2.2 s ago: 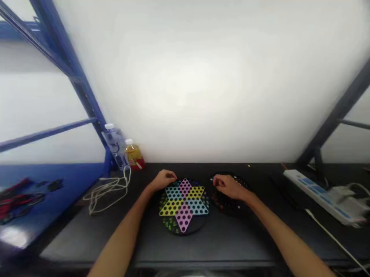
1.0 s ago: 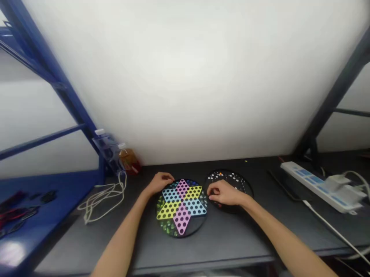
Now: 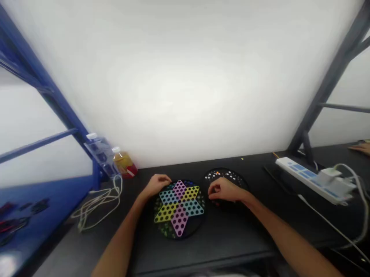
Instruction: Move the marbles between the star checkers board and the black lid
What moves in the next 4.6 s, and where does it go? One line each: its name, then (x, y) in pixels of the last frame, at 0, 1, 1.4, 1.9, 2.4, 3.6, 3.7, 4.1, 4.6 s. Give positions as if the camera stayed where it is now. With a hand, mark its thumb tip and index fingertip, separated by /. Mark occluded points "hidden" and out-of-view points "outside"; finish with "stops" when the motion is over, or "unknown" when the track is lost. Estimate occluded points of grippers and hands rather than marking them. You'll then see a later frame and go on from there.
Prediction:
left hand: (169, 183)/(171, 183) (170, 183)/(171, 184) (170, 183)/(171, 184) (167, 185)/(172, 182) (174, 179)/(175, 179) stops
right hand: (211, 198)/(211, 197) (213, 202)/(213, 202) (212, 176)/(215, 186) (218, 205)/(218, 200) (215, 174)/(214, 177) (191, 175)/(197, 187) (190, 177)/(196, 190) (188, 181)/(189, 197) (199, 171)/(197, 182)

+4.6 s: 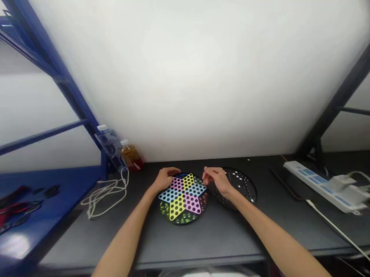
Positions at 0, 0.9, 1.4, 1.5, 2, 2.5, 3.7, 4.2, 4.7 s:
star checkers board: (183, 196) (183, 196) (183, 196) (183, 196) (183, 196) (183, 196) (194, 192) (197, 194) hidden
round black lid with patterned blue top: (233, 189) (233, 189) (233, 189) (233, 189) (233, 189) (233, 189) (234, 168) (204, 185) (201, 188)
orange marble: (223, 171) (222, 170) (183, 190) (183, 191) (182, 192) (183, 193) (183, 193) hidden hidden
left hand: (171, 181)/(181, 173) (170, 178)/(180, 173) (170, 178)/(180, 173) (170, 178)/(180, 174) (170, 177)/(180, 173) (170, 177)/(179, 174) (179, 178)/(177, 179) (178, 169)/(179, 178) (183, 179)/(182, 180)
right hand: (205, 167)/(203, 179) (224, 172)/(222, 172) (185, 191)/(182, 194) (184, 191)/(181, 194) (186, 192)/(185, 198) (193, 184)/(191, 185) (249, 155)/(244, 147) (195, 214)/(191, 194) (219, 173)/(217, 167)

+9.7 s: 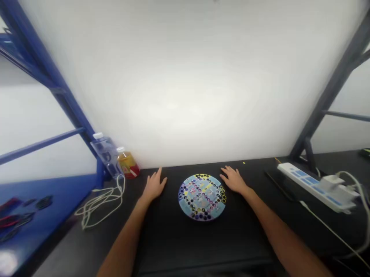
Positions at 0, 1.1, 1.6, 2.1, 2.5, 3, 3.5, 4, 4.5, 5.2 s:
star checkers board: hidden hidden hidden hidden hidden hidden (194, 201) (190, 201) (174, 204) (173, 204)
round black lid with patterned blue top: (202, 197) (202, 197) (202, 197) (202, 197) (203, 198) (195, 201) (213, 171) (230, 180) (223, 194) (222, 194)
left hand: (166, 179)/(162, 168) (166, 180)/(166, 172) (167, 180)/(166, 174) (167, 180)/(166, 173) (167, 180)/(166, 174) (167, 180)/(166, 174) (168, 178)/(169, 175) (176, 182)/(177, 181) (169, 179)/(171, 180) (164, 174)/(166, 175)
right hand: (222, 175)/(222, 169) (222, 176)/(223, 171) (222, 176)/(223, 170) (203, 201)/(198, 186) (195, 234)/(187, 199) (187, 234)/(182, 209) (223, 170)/(219, 164) (247, 170)/(247, 173) (240, 187)/(246, 187) (194, 190)/(194, 189)

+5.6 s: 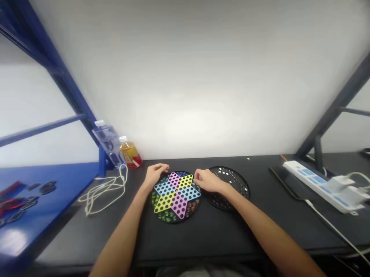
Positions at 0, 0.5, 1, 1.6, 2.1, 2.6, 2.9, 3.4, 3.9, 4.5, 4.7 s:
right hand: (196, 180)/(196, 180) (194, 179)/(196, 179) (195, 173)/(197, 175) (202, 162)/(199, 173) (193, 182)/(194, 184) (195, 174)/(201, 180) (197, 184)/(195, 185) (198, 168)/(206, 178) unknown

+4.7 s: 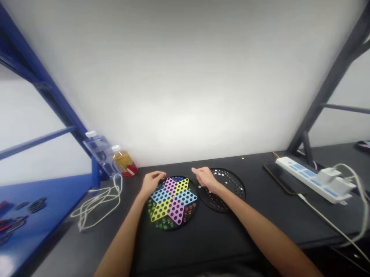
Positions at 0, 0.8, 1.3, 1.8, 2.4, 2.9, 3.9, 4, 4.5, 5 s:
right hand: (193, 169)/(199, 179) (205, 183)/(209, 191) (206, 198)/(214, 204) (209, 192)/(215, 201) (210, 190)/(211, 195) (204, 189)/(198, 186) (209, 194)/(209, 198) (207, 189)/(207, 193) (198, 204)/(199, 205) (196, 193)/(198, 193)

